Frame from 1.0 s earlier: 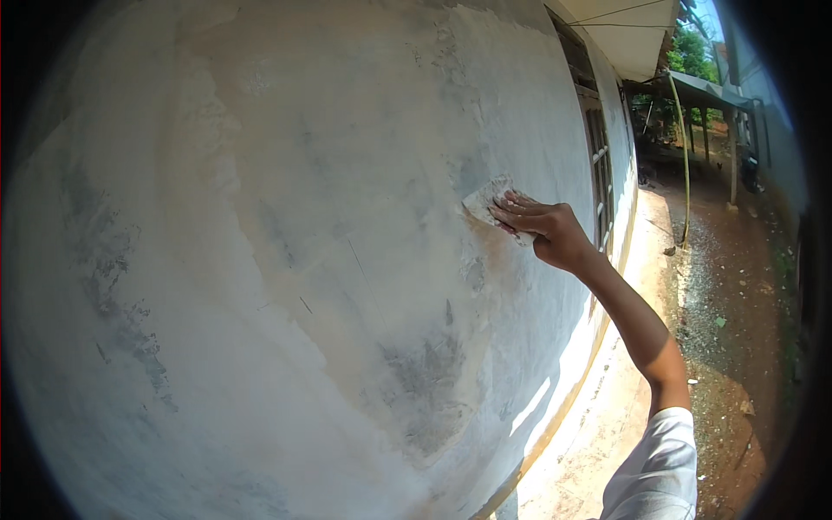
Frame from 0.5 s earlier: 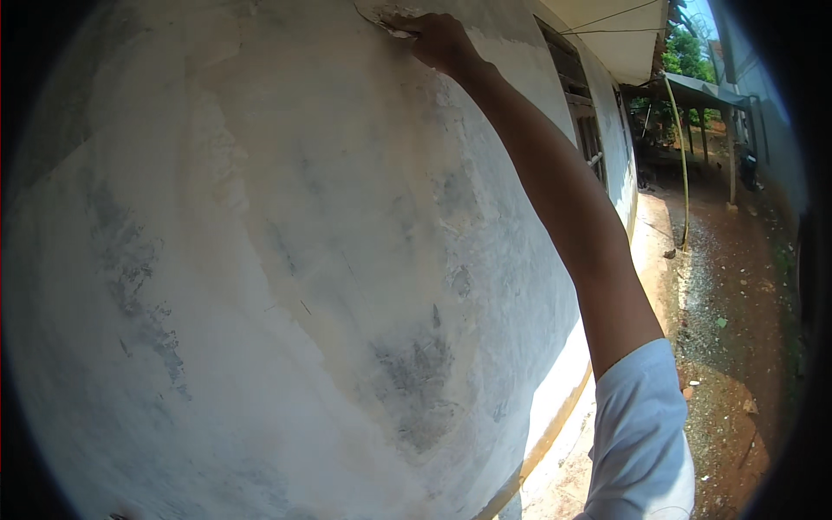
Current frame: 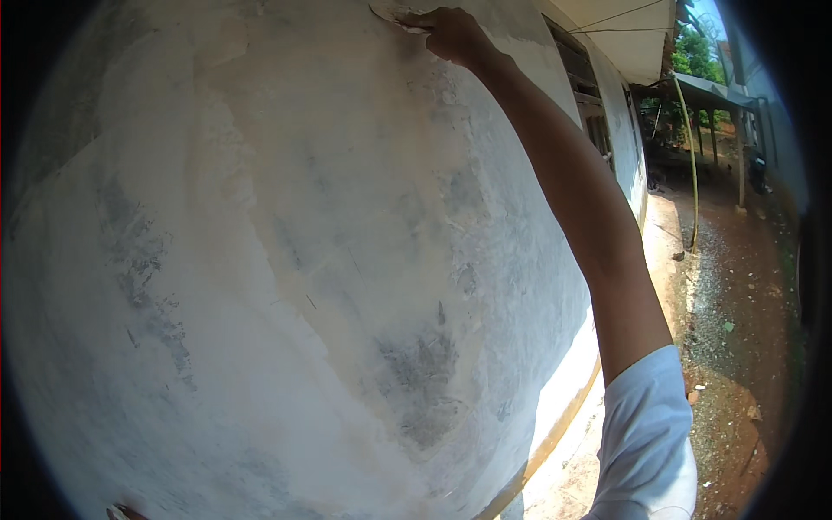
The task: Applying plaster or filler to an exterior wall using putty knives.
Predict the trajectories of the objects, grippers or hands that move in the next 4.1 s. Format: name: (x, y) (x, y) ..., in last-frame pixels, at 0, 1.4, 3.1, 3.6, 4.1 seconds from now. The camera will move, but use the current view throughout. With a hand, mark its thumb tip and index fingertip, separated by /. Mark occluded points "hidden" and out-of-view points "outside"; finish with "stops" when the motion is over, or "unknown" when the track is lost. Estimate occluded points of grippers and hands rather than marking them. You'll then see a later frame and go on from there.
plaster-covered red putty knife: (397, 18) (445, 162) (460, 189) (472, 251) (481, 309)
right hand: (452, 39)/(409, 16) (480, 184)/(439, 165) (497, 214)/(456, 193) (410, 1)/outside (514, 327)/(481, 313)

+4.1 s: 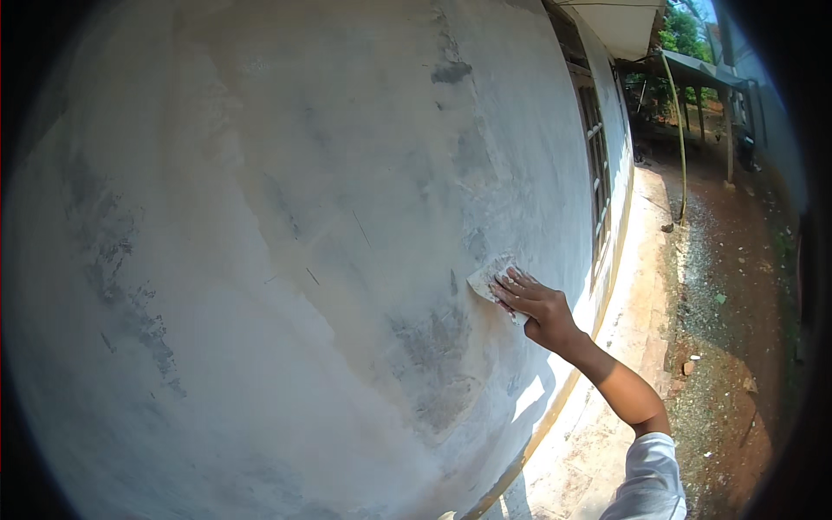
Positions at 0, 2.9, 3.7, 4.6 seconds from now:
plaster-covered red putty knife: (493, 279) (491, 226) (497, 317) outside
right hand: (528, 297)/(494, 283) (518, 250)/(483, 235) (516, 339)/(492, 329) outside

